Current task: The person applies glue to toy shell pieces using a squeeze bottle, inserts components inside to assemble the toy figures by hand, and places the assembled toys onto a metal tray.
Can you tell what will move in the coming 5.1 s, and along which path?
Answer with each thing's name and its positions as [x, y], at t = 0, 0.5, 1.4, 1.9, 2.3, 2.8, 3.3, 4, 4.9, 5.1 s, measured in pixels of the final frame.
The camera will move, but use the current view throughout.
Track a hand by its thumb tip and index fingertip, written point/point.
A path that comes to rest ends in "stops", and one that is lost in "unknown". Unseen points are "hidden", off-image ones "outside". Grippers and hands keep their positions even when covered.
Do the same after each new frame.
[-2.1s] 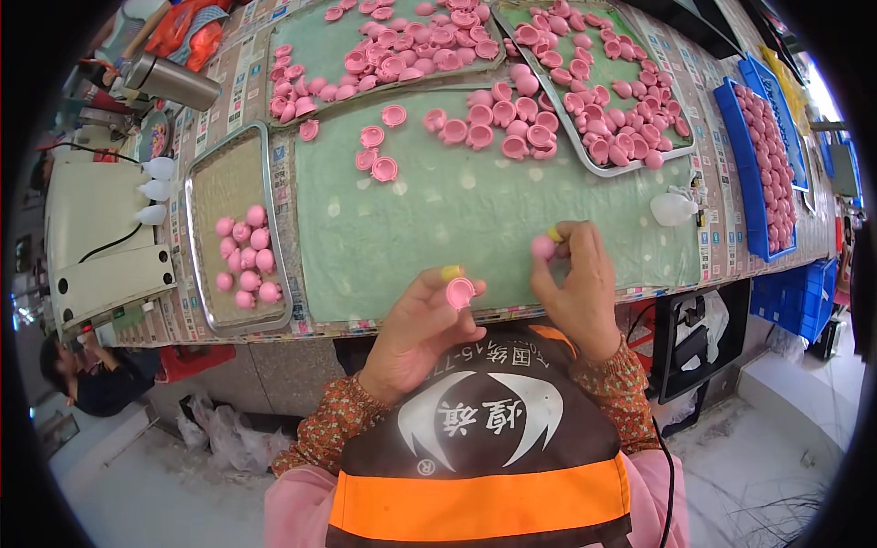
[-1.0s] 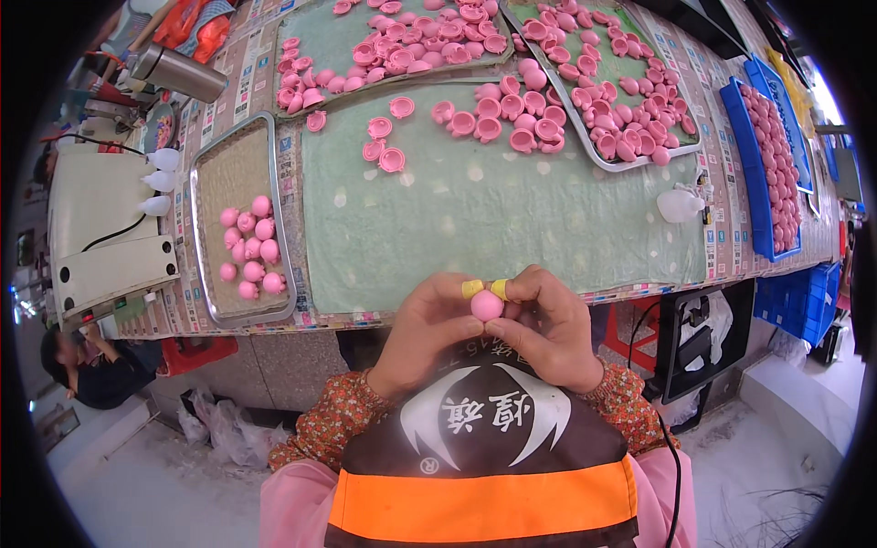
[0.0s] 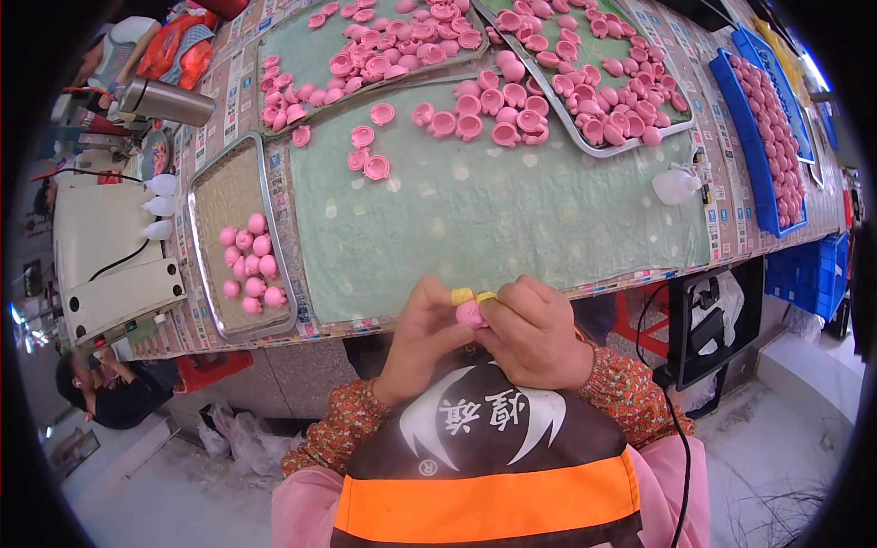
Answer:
pink toy shell half: [467, 315] [462, 318] [467, 308] [236, 251] [233, 248] [221, 256] stops
pink toy shell dome: [471, 315] [466, 318] [471, 307] [236, 251] [233, 248] [221, 256] stops
white glue squeeze bottle: [674, 186] [674, 186] [674, 186] [674, 186] [674, 186] [676, 189] [693, 218] [495, 298] [517, 285] [522, 279]
pink toy shell half: [302, 136] [302, 136] [302, 136] [302, 136] [302, 136] hidden hidden [472, 286] [462, 279] [422, 270]
left hand: [468, 330]/[456, 303] [468, 334]/[452, 299] [462, 320]/[446, 292] [238, 258]/[221, 250] [243, 234]/[232, 223] [312, 144]/[310, 129] [325, 161]/[320, 152] [463, 257]/[478, 261] [452, 287]/[464, 258] [406, 282]/[430, 247]
right hand: [483, 332]/[482, 310] [481, 331]/[483, 313] [485, 328]/[486, 308] [657, 238]/[656, 230] [689, 224]/[708, 212] [671, 191]/[682, 180] [675, 213]/[693, 199] [488, 281]/[495, 247] [509, 279]/[527, 236] [529, 286]/[541, 240]

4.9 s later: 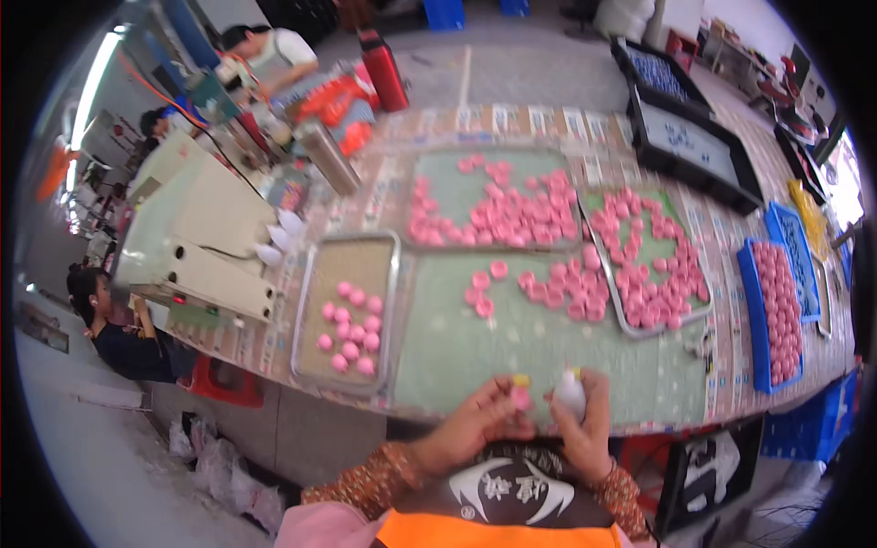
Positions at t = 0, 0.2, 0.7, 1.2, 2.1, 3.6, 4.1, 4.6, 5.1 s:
white glue squeeze bottle: [569, 397] [575, 396] [559, 443] [553, 442] [568, 432] [557, 440] [549, 442] [553, 443] [565, 437]
pink toy shell half: [519, 397] [496, 382] [504, 401] [508, 405] [498, 411] [490, 401] [496, 409] stops
left hand: [512, 400]/[523, 384] [486, 386]/[503, 369] [492, 406]/[511, 384] [498, 410]/[513, 387] [485, 409]/[505, 406] [474, 398]/[496, 391] [483, 401]/[503, 401] stops
right hand: [552, 403]/[572, 377] [566, 410]/[581, 381] [539, 460]/[561, 438] [536, 456]/[558, 444] [552, 448]/[570, 422] [537, 456]/[559, 428] [529, 456]/[549, 432] [532, 459]/[552, 435] [544, 455]/[564, 427]

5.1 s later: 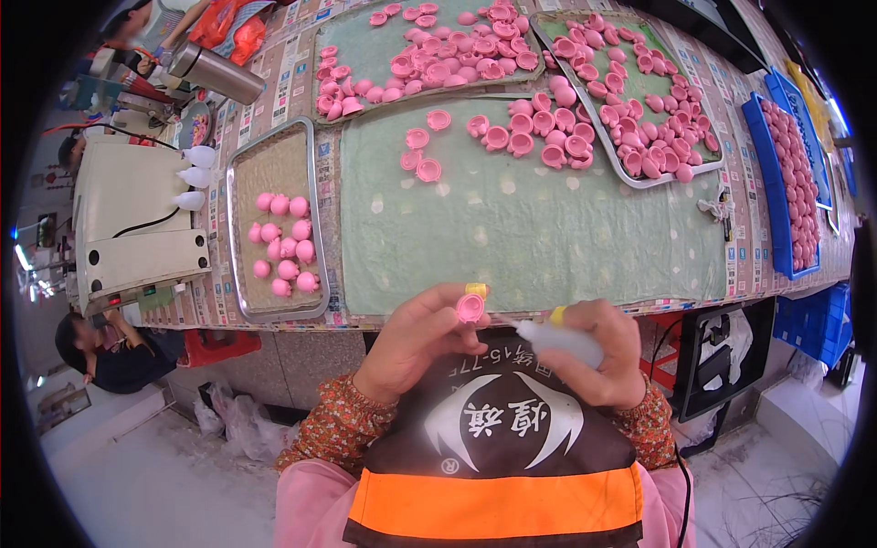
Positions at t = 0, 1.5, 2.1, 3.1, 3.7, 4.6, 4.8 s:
white glue squeeze bottle: [565, 344] [691, 226] stops
pink toy shell half: [470, 308] [452, 286] [455, 274] [463, 292] [481, 302] [477, 318] [483, 317]
pink toy shell dome: hidden hidden [530, 240] [537, 245] [491, 302] [483, 318] [488, 316]
left hand: [451, 308]/[475, 291] [436, 296]/[458, 270] [439, 287]/[458, 258] [452, 308]/[463, 268] [475, 315]/[481, 278] [479, 332]/[480, 297] [477, 328]/[477, 292]
right hand: [541, 365]/[561, 326] [537, 172]/[542, 165] [531, 240]/[536, 227] [543, 260]/[555, 235] [497, 321]/[507, 286] [489, 337]/[503, 306] [491, 336]/[502, 299]

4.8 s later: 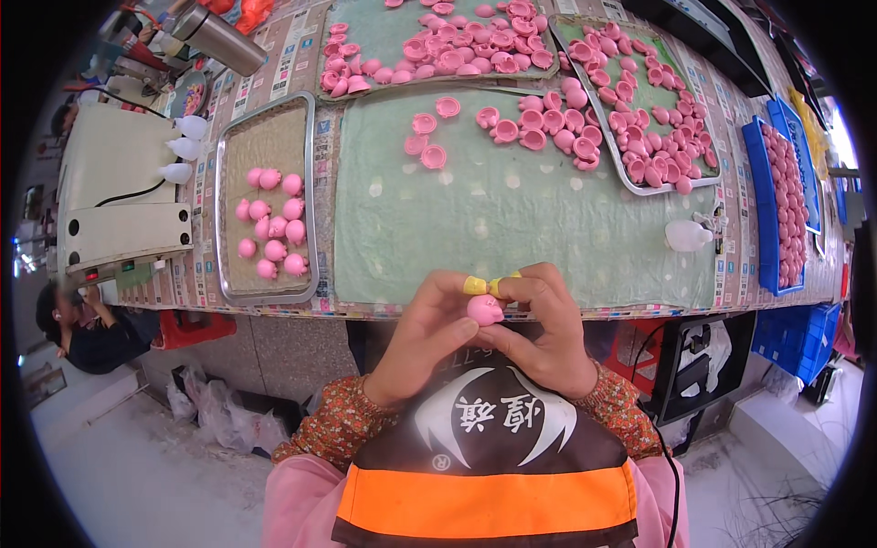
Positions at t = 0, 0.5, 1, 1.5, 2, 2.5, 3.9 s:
pink toy shell half: [481, 311] [478, 320] [476, 317] [452, 342] [457, 336] [453, 352] hidden
pink toy shell dome: [486, 311] [482, 320] [480, 317] [454, 341] [458, 335] [454, 351] hidden
left hand: [475, 323]/[476, 285] [477, 331]/[468, 310] [476, 332]/[467, 300] [495, 319]/[476, 306] [487, 308]/[466, 307] [483, 333]/[461, 328] [275, 198]/[263, 185]
right hand: [487, 332]/[502, 294] [489, 336]/[493, 316] [489, 333]/[492, 309] [493, 322]/[491, 309] [475, 312]/[492, 307] [478, 324]/[479, 315] [532, 282]/[533, 278]

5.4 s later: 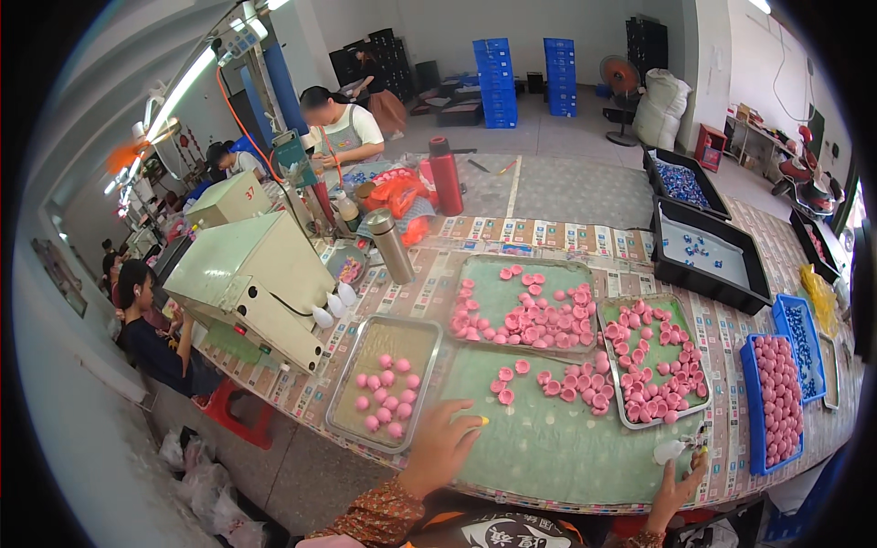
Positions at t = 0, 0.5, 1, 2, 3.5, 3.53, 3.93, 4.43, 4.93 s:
white glue squeeze bottle: [669, 451] [670, 453] [660, 463] [585, 459] [556, 476] [557, 475] [567, 467] [575, 477] [569, 475]
pink toy shell half: [506, 397] [506, 397] [506, 397] [530, 447] [531, 479] [530, 478] [511, 469] stops
left hand: [475, 435]/[476, 423] [479, 445]/[480, 434] [472, 411]/[469, 411] [530, 447]/[528, 436] [526, 486]/[538, 470] [525, 485]/[537, 468] [505, 470]/[524, 460] stops
right hand: [672, 466]/[705, 452] [661, 456]/[677, 445] [669, 465]/[672, 452] [576, 463]/[591, 442] [551, 475]/[565, 454] [552, 474]/[568, 452] [569, 470]/[580, 446] [578, 478]/[594, 455] [577, 475]/[587, 457]

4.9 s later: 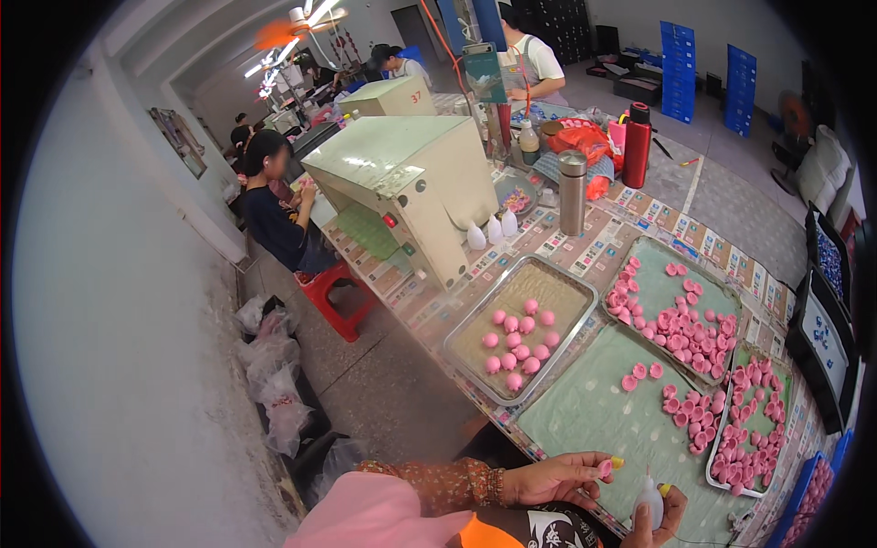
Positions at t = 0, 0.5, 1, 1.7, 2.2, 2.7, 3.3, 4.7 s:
white glue squeeze bottle: [648, 504] [647, 523] [613, 535] [608, 535] [617, 527] [628, 524] [620, 530] [610, 529]
pink toy shell half: [606, 470] [606, 476] [596, 475] [597, 483] [591, 487] [580, 487] stops
left hand: [601, 468]/[617, 468] [601, 474]/[613, 471] [587, 478]/[603, 464] [589, 485]/[604, 472] [584, 489]/[597, 480] [572, 496]/[584, 479] [575, 474]/[589, 470] [574, 484]/[589, 471]
right hand: [643, 504]/[659, 491] [636, 526]/[659, 510] [598, 536]/[623, 525] [593, 535]/[616, 530] [600, 531]/[629, 518] [618, 527]/[640, 509] [606, 533]/[633, 514] [591, 530]/[617, 517]

